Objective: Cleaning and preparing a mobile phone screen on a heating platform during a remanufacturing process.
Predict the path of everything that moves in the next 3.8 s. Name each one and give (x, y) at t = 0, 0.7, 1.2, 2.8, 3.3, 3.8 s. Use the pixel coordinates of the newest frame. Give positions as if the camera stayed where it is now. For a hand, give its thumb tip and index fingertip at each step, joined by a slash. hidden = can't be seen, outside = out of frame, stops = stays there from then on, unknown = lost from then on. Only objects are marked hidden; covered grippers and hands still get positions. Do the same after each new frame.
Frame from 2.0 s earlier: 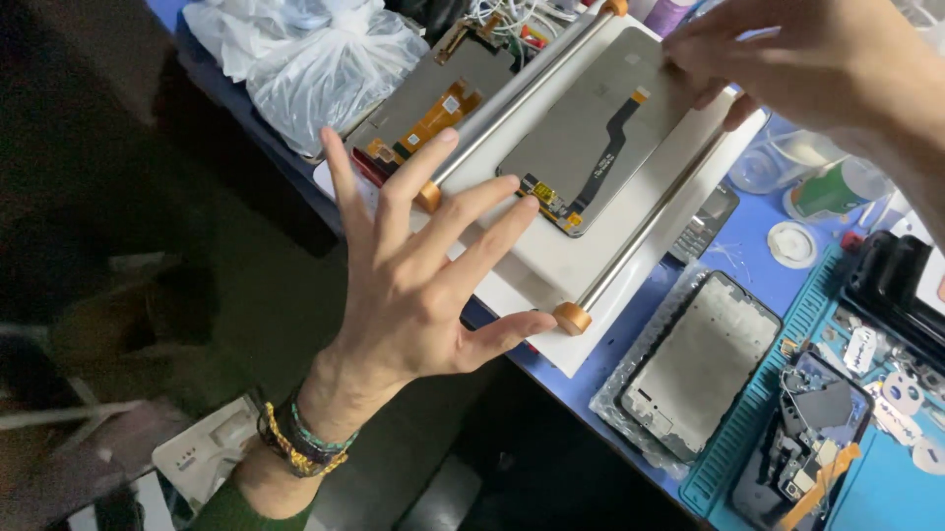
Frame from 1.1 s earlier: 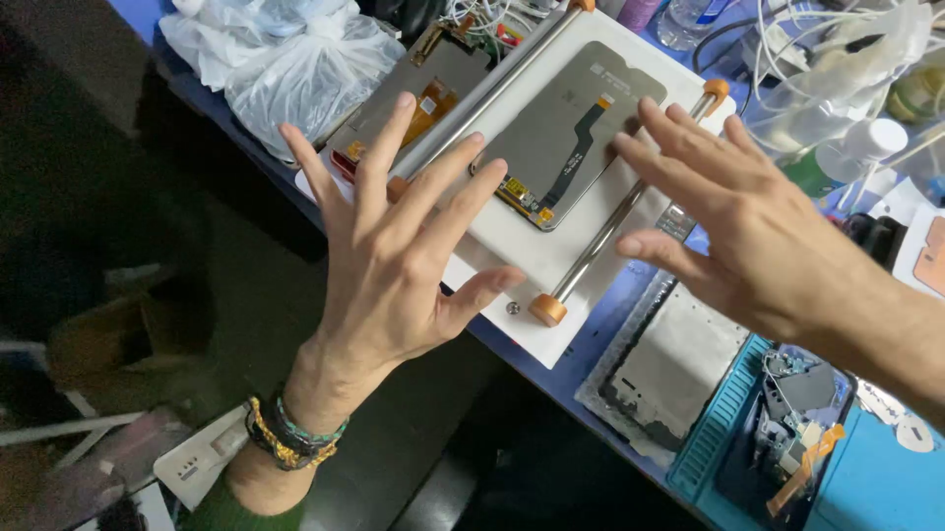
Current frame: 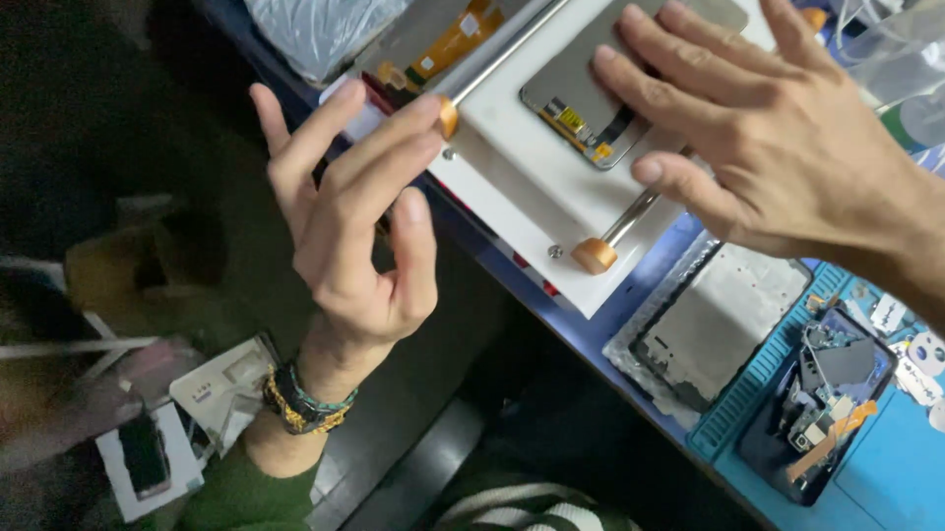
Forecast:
left hand: (429, 189)/(441, 149) (590, 385)/(531, 257) (584, 197)/(586, 33) unknown
right hand: (646, 171)/(606, 64) (661, 140)/(608, 44) (705, 153)/(701, 18) outside outside outside

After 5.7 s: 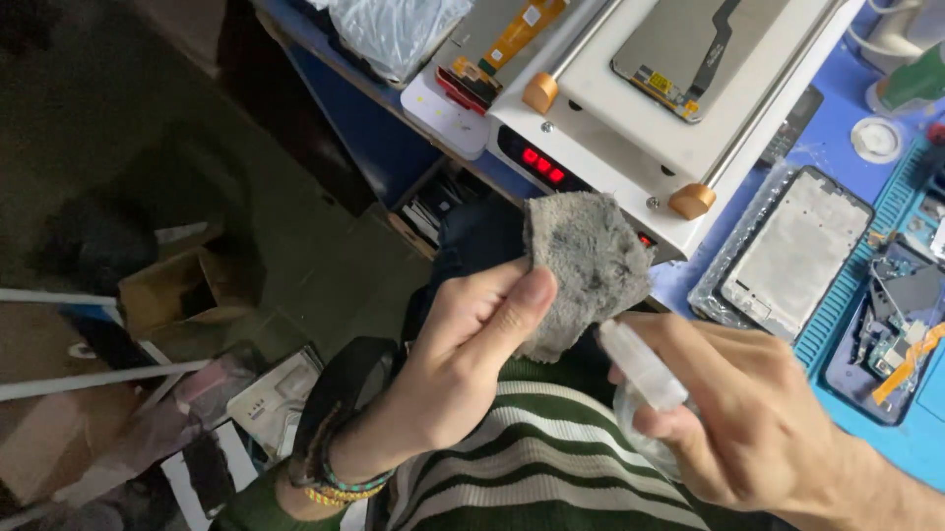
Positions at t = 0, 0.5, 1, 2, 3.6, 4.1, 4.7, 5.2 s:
grey cleaning cloth: (583, 268) (596, 272) (601, 345) hidden hidden hidden (934, 204) (729, 155)
clear plastic spray bottle: (653, 410) (840, 226) outside (899, 98) stops
left hand: (541, 282)/(528, 343) (561, 283)/(535, 337) (602, 326)/(600, 331) (786, 240)/(798, 248) (790, 84)/(815, 66) (743, 101)/(758, 24) (792, 105)/(821, 34) (733, 128)/(754, 113)

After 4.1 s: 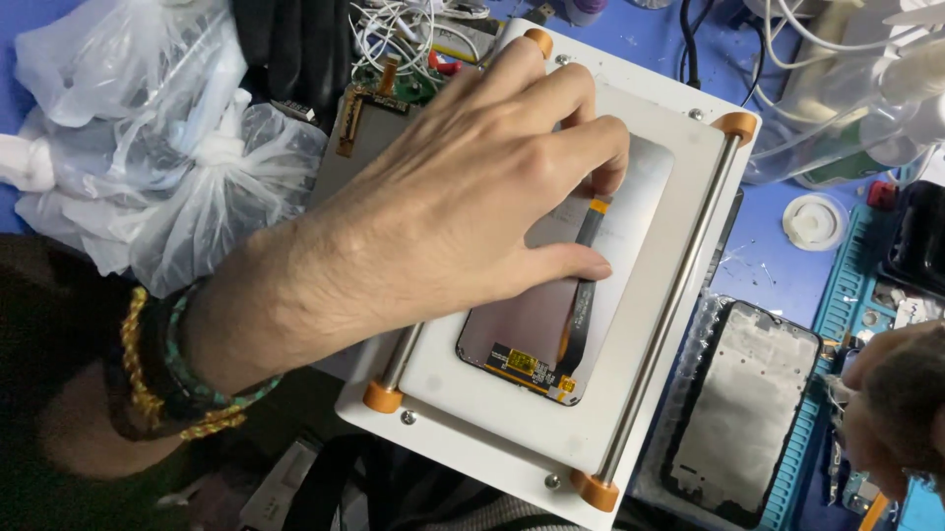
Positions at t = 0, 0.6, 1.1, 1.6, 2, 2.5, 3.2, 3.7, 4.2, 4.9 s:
grey cleaning cloth: hidden (860, 290) (597, 305) (612, 292) (646, 156) (627, 267) (631, 168) (568, 222) (548, 249) (552, 203)
left hand: (595, 262)/(588, 182) (625, 330)/(629, 273) (557, 370)/(576, 354) (568, 364)/(576, 352) (566, 353)/(569, 352) (556, 340)/(572, 345) (549, 340)/(563, 346) (553, 358)/(565, 344) (560, 364)/(568, 350) (554, 351)/(564, 339)

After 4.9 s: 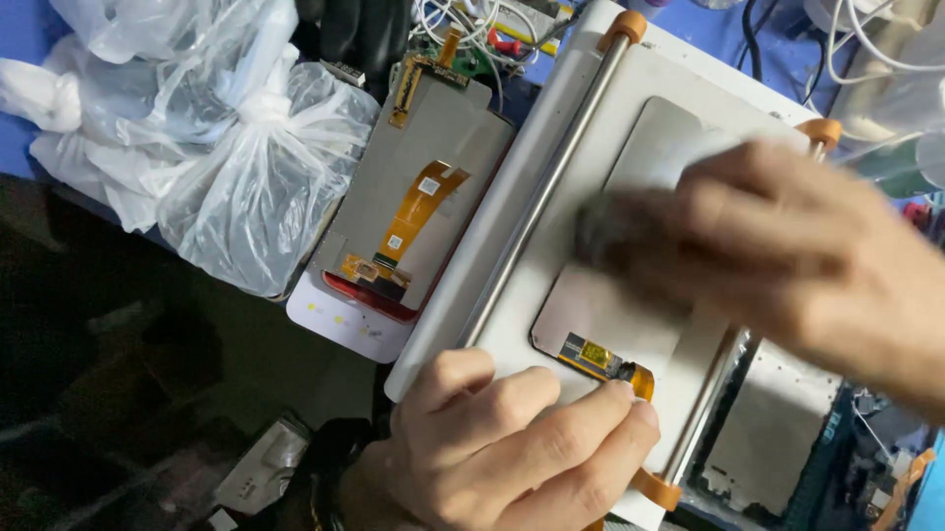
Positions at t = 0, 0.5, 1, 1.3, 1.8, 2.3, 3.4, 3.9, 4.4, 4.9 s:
grey cleaning cloth: (620, 233) (593, 287) (684, 161) (696, 191) (691, 234) (675, 306) (675, 140) (637, 235) (675, 172) (614, 243)
left hand: (640, 416)/(653, 407) (630, 416)/(648, 409) (630, 409)/(647, 411) (635, 408)/(645, 411) (637, 412)/(648, 410) (639, 418)/(652, 413) (640, 417)/(649, 415) (637, 433)/(657, 412) (652, 432)/(661, 406) (643, 420)/(660, 404)
right hand: (661, 241)/(638, 232) (647, 293)/(618, 280) (713, 203)/(683, 197) (725, 237)/(697, 237) (752, 246)/(719, 250) (728, 317)/(711, 317) (709, 190)/(681, 170) (666, 269)/(644, 247) (694, 229)/(663, 223) (664, 264)/(649, 261)

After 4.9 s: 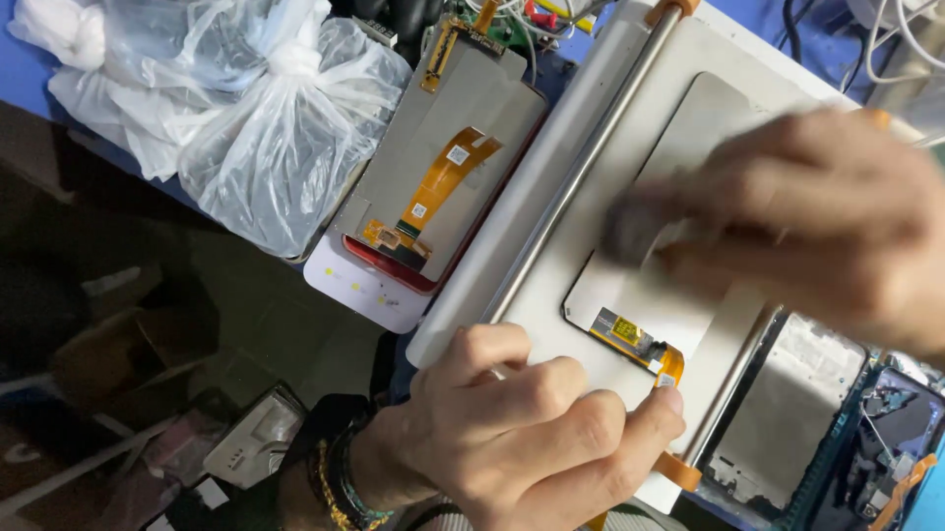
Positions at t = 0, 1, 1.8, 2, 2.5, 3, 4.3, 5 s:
grey cleaning cloth: (638, 229) (626, 273) (697, 260) (753, 165) (653, 175) (628, 269) (635, 291) (729, 241)
left hand: (667, 411)/(686, 395) (651, 412)/(673, 406) (653, 415)/(670, 406) (659, 408)/(668, 404) (649, 407)/(677, 405) (653, 413)/(679, 413) (669, 426)/(664, 396) (662, 423)/(666, 396)
right hand: (690, 252)/(674, 248) (688, 277)/(664, 270) (740, 279)/(718, 276) (777, 203)/(751, 210) (684, 200)/(661, 174) (682, 261)/(651, 218) (665, 302)/(658, 308) (735, 306)/(730, 277)

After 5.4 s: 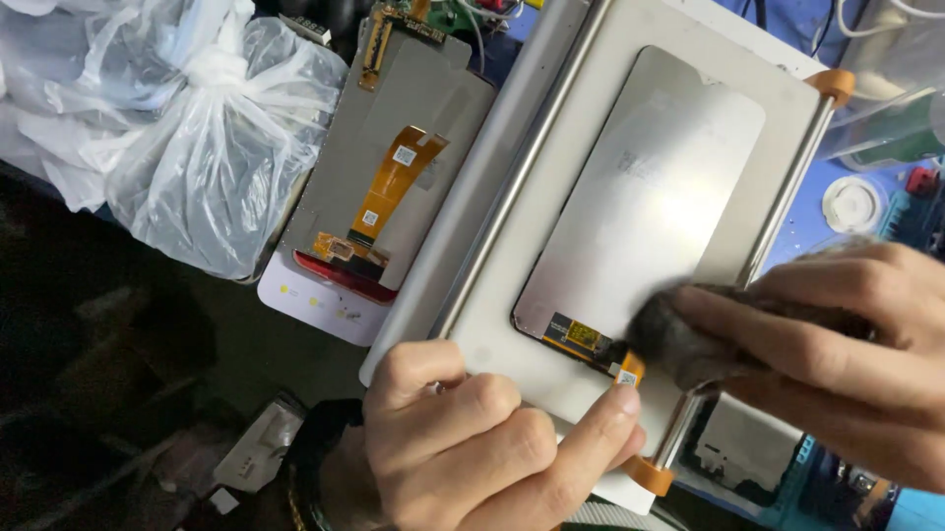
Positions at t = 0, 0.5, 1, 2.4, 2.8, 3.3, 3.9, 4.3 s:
grey cleaning cloth: (687, 336) (678, 302) (755, 158) (749, 225) (755, 204) (802, 121) (780, 86) (774, 75)
left hand: (638, 410)/(637, 394) (632, 417)/(637, 396) (631, 412)/(633, 390) (633, 402)/(631, 392) (629, 409)/(630, 395) (631, 420)/(633, 406) (659, 433)/(662, 416) (660, 426)/(658, 411)
right hand: (719, 357)/(707, 326) (716, 331)/(703, 287) (775, 202)/(768, 181) (729, 268)/(732, 270) (737, 237)/(742, 245) (788, 135)/(788, 143) (778, 117)/(761, 73) (775, 113)/(769, 72)

